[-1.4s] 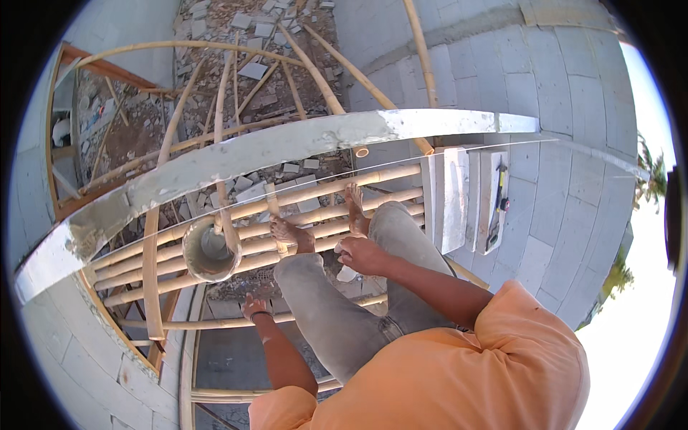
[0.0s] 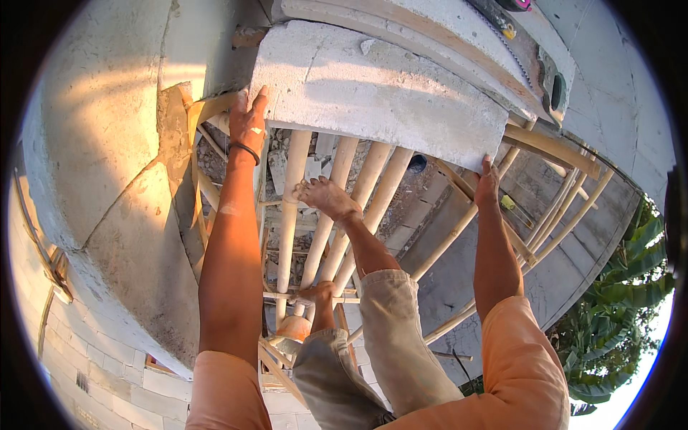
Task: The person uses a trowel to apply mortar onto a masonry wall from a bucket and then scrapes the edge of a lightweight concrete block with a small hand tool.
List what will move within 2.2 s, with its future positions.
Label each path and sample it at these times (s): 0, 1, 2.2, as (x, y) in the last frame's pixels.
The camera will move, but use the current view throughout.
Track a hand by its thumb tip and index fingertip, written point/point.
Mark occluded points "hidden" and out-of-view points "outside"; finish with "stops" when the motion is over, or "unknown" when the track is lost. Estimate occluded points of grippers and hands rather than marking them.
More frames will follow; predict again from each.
white lightweight concrete block: (376, 95) (324, 194) outside
left hand: (280, 97)/(266, 87) (295, 351)/(286, 347) (315, 396)/(314, 390)
right hand: (498, 161)/(492, 163) (436, 184)/(447, 127) unknown

